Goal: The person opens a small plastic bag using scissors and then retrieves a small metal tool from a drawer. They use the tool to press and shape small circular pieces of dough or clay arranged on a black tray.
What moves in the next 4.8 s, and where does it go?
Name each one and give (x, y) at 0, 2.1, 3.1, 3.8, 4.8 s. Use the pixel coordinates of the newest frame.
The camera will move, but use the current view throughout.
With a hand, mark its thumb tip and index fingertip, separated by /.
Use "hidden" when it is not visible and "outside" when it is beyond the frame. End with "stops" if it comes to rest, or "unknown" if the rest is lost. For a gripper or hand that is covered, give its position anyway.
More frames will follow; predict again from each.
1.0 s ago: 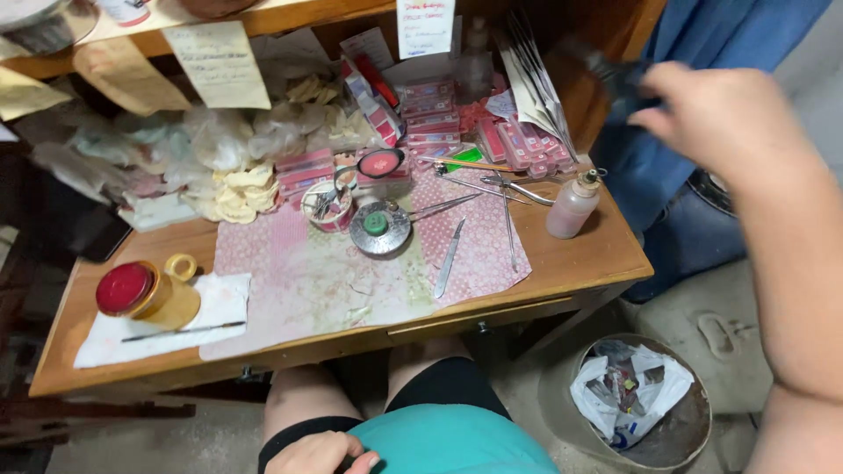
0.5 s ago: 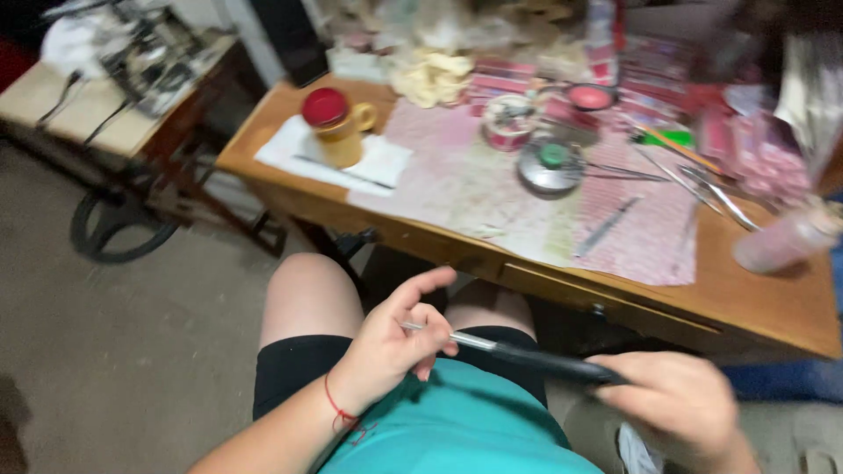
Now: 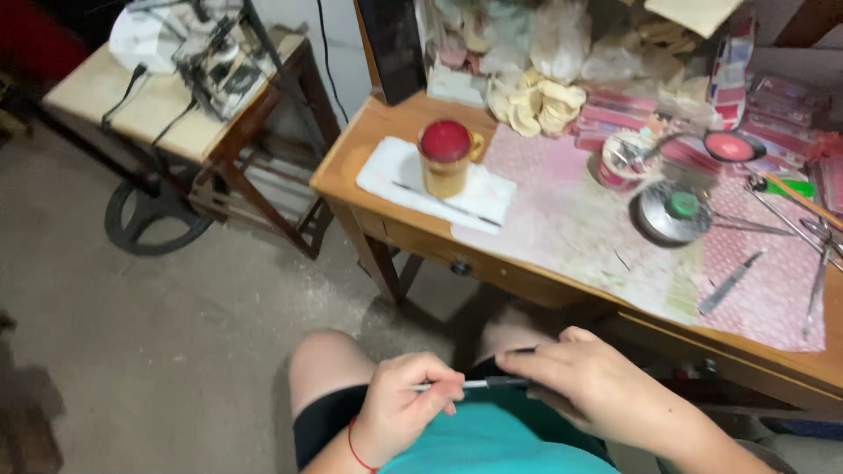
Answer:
black-handled scissors: (490, 383) (553, 167) stops
left hand: (461, 385)/(459, 390) outside outside unknown

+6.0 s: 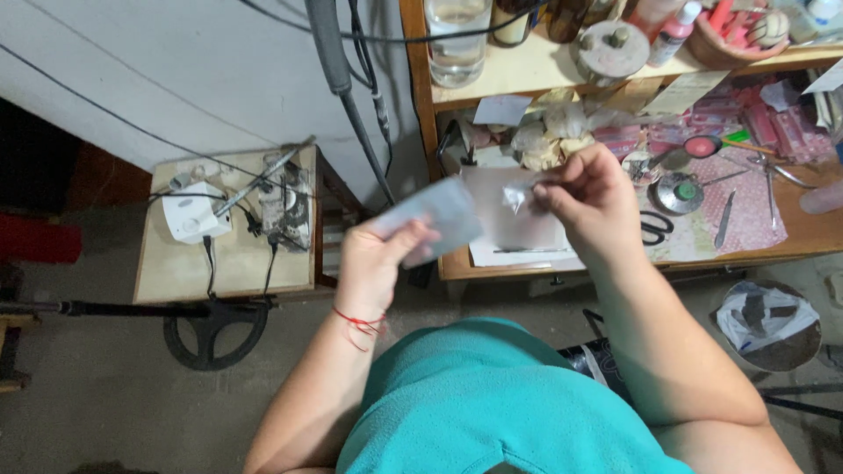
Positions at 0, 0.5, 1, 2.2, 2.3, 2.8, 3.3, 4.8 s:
folded stack of translucent plastic sheets: (428, 221) (414, 250) (433, 256) hidden hidden hidden hidden hidden
small clear plastic bag: (511, 208) (479, 230) hidden (487, 228) stops
small clear plastic bag: hidden hidden hidden (587, 206) (595, 208) (609, 220) (541, 256) (420, 316)
left hand: (426, 223)/(426, 212) (409, 252)/(402, 246) (435, 258)/(425, 253) outside outside outside (549, 283)/(539, 213) (344, 327)/(360, 334)
right hand: (531, 191)/(562, 178) (486, 216)/(485, 200) (465, 245)/(458, 220) (631, 207)/(634, 204) (640, 211)/(641, 207) (653, 219)/(657, 217) (547, 232)/(571, 222) (491, 277)/(494, 279)

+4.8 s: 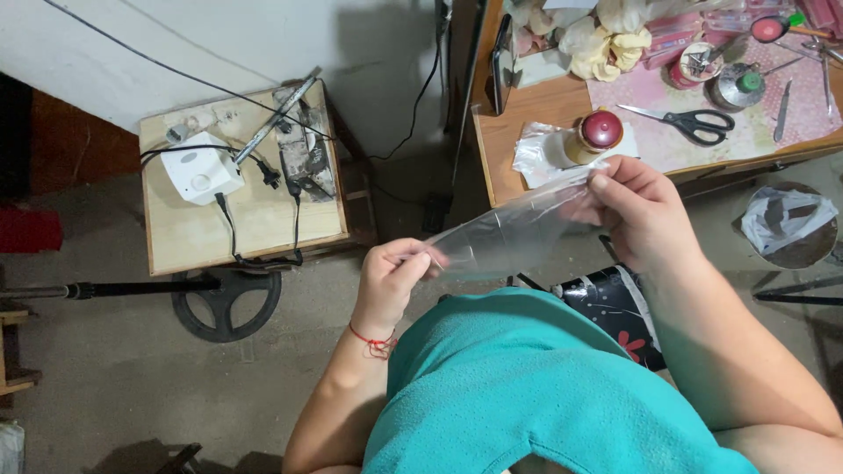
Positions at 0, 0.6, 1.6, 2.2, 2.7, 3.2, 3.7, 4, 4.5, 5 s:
black-handled scissors: (682, 122) (682, 122) (719, 122) outside outside outside outside outside outside outside
small clear plastic bag: (514, 234) (601, 237) (468, 241) outside outside outside outside outside outside outside
left hand: (426, 259)/(444, 264) (577, 259)/(601, 238) (481, 288)/(474, 260) outside outside outside outside outside outside outside
right hand: (594, 181)/(597, 184) (638, 180)/(629, 183) (730, 145)/(724, 110) outside/(501, 471) outside outside outside outside outside outside

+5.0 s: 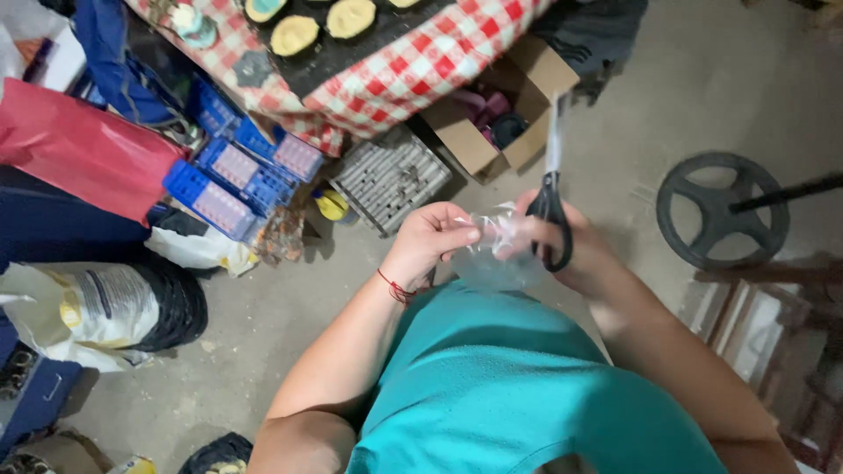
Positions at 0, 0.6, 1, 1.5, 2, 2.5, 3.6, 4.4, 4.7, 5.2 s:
black-handled scissors: (551, 191) (460, 128) (523, 151) (568, 245) (657, 431) outside outside outside outside outside
small clear plastic bag: (495, 248) (380, 118) (425, 59) (448, 36) hidden hidden hidden hidden hidden hidden
left hand: (479, 234)/(472, 223) (363, 95)/(359, 91) (434, 32)/(435, 31) (446, 2)/(451, 28) (518, 231)/(534, 222) (668, 450)/(679, 452) outside (714, 300)/(710, 312) (631, 225)/(615, 209) (710, 367)/(805, 373)
right hand: (510, 227)/(508, 213) (426, 160)/(442, 141) (482, 172)/(504, 161) (536, 256)/(560, 245) (621, 423)/(639, 426) outside outside (788, 411)/outside (827, 401)/outside outside

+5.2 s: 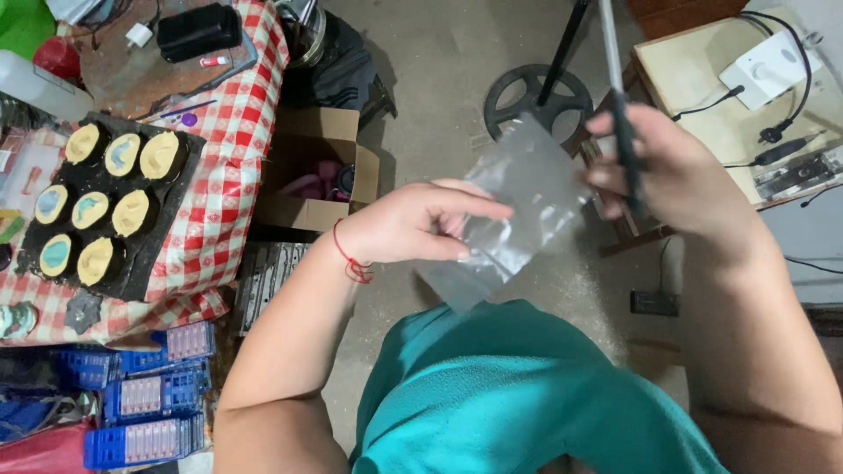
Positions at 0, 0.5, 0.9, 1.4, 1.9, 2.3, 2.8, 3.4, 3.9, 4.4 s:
black-handled scissors: (620, 118) (582, 287) (566, 279) (541, 287) (587, 231) (589, 164) (410, 196) (260, 179) (386, 204) (490, 318)
small clear plastic bag: (507, 211) (534, 237) (519, 250) (526, 258) (525, 250) (514, 257) (398, 287) (210, 236) (215, 177) hidden
left hand: (472, 258)/(508, 216) (502, 260)/(540, 211) (509, 259)/(537, 208) (505, 287)/(533, 236) (496, 275)/(521, 216) (510, 301)/(524, 240) (382, 266)/(329, 200) (199, 218)/(196, 218) (203, 160)/(193, 143) (356, 232)/(359, 239)
right hand: (596, 175)/(592, 134) (592, 328)/(548, 275) (576, 325)/(548, 294) (552, 333)/(527, 301) (595, 260)/(560, 254) (532, 208)/(553, 188) (401, 252)/(399, 222) (246, 220)/(253, 204) (379, 217)/(388, 198) (489, 331)/(499, 314)

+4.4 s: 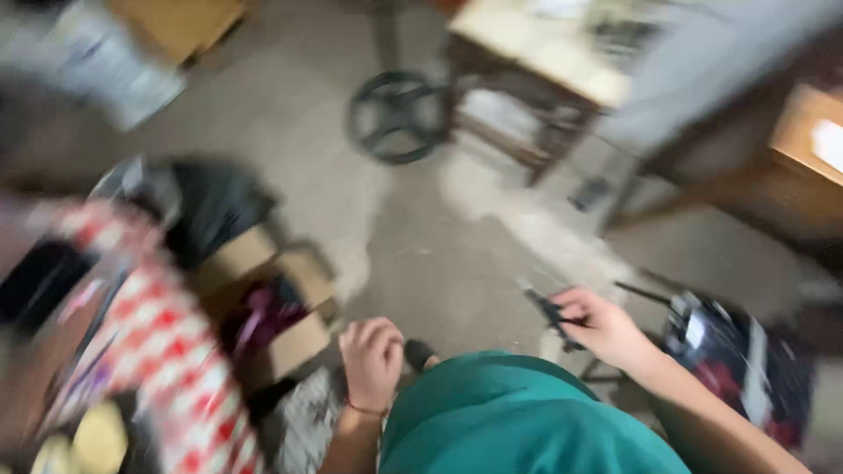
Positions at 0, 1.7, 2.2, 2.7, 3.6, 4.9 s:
right hand: (560, 324)/(554, 305) outside outside outside outside outside

